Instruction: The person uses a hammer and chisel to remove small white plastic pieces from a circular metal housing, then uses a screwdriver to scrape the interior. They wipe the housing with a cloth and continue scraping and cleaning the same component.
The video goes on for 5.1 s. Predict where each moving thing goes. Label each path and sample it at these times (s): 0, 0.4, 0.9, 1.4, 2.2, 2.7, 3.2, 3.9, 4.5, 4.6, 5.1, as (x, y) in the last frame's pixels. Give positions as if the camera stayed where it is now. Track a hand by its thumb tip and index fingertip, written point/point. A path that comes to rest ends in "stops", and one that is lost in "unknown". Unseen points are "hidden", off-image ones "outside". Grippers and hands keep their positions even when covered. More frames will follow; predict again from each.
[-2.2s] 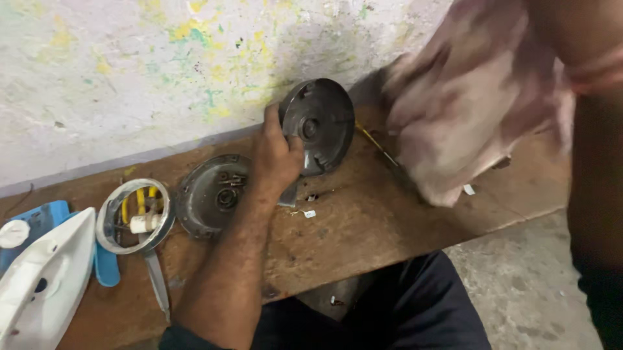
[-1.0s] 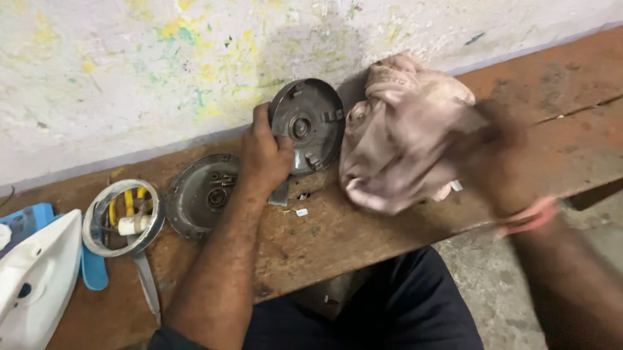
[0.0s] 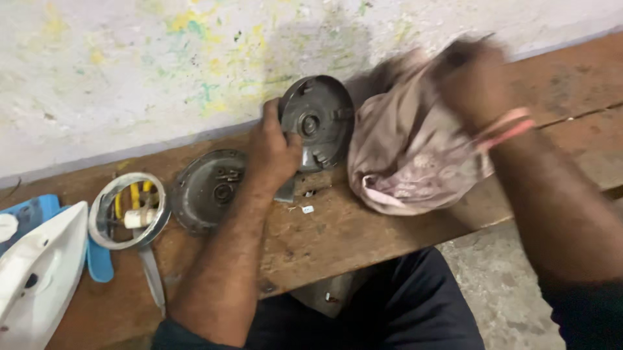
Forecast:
round dark metal housing: (315, 122) (316, 124) (297, 101) (304, 106) (297, 104) (305, 120) (295, 107) (303, 125) (308, 124) (306, 122) (309, 103)
pink cloth: (414, 141) (464, 129) (414, 108) (420, 111) (415, 106) (421, 117) (417, 113) (426, 111) (436, 109) (433, 108) (422, 107)
left hand: (292, 131)/(279, 100) (293, 131)/(279, 99) (288, 129)/(276, 98) (292, 132)/(275, 95) (291, 134)/(278, 97) (290, 132)/(277, 97) (283, 135)/(276, 87) (281, 117)/(274, 94) (284, 116)/(276, 88) (288, 117)/(279, 87) (299, 115)/(289, 86)
right hand: (447, 67)/(443, 64) outside (305, 133)/(298, 125) (317, 113)/(317, 109) (318, 139)/(304, 123) (324, 130)/(322, 123) (305, 162)/(291, 119) (323, 135)/(314, 111) (341, 104)/(342, 97) (337, 107)/(338, 95) (307, 138)/(304, 130)

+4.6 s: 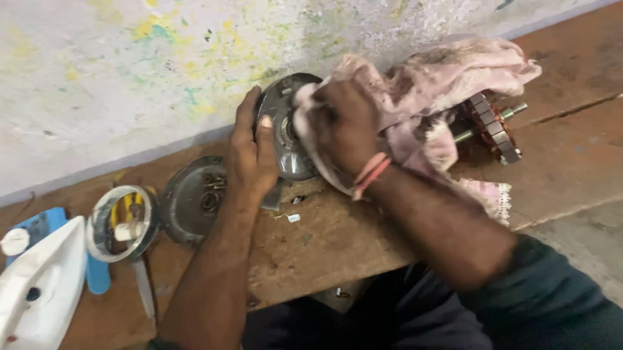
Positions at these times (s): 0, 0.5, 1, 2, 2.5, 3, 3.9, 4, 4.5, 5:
round dark metal housing: (285, 124) (284, 105) (286, 114) (281, 109) (282, 104) (278, 105) (284, 123) stops
pink cloth: (423, 102) (415, 101) (414, 100) (397, 108) (402, 111) (397, 112) (405, 107) (366, 112) (425, 107) (481, 102)
left hand: (264, 121)/(254, 89) (272, 119)/(261, 88) (262, 118)/(256, 90) (259, 116)/(256, 89) (262, 116)/(257, 91) (258, 118)/(255, 93) (255, 114)/(250, 91) (255, 112)/(249, 88) (255, 109)/(247, 87) (261, 112)/(247, 86)
right hand: (316, 108)/(314, 95) (288, 142)/(282, 135) (307, 153)/(291, 140) (294, 164)/(261, 138) (293, 148)/(276, 105) (299, 163)/(276, 140) (338, 108)/(322, 100) (370, 72)/(360, 35) unknown

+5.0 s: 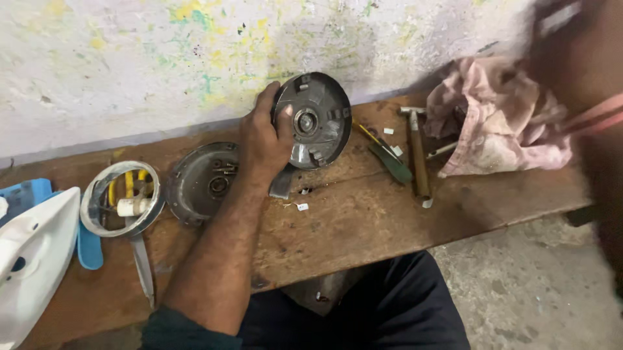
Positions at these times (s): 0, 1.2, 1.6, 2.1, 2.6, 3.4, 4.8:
round dark metal housing: (312, 121) (320, 141) (325, 144) (325, 144) (325, 144) (325, 144) (312, 140)
pink cloth: (496, 117) (523, 108) (523, 108) (523, 108) (486, 71) (494, 84) (471, 81)
yellow-handled screwdriver: (373, 138) (338, 108) (318, 128) (334, 118) (336, 127) (316, 104) (364, 98)
left hand: (285, 107)/(275, 81) (298, 120)/(284, 81) (308, 121)/(309, 107) (320, 129)/(316, 110) (325, 132)/(332, 113) (304, 114)/(300, 94) (277, 134)/(271, 112)
right hand: (480, 56)/(477, 42) (366, 141)/(365, 129) (428, 130)/(445, 100) (577, 121)/(593, 106) (410, 100)/(413, 105) (510, 32)/(502, 22) (329, 120)/(326, 112)

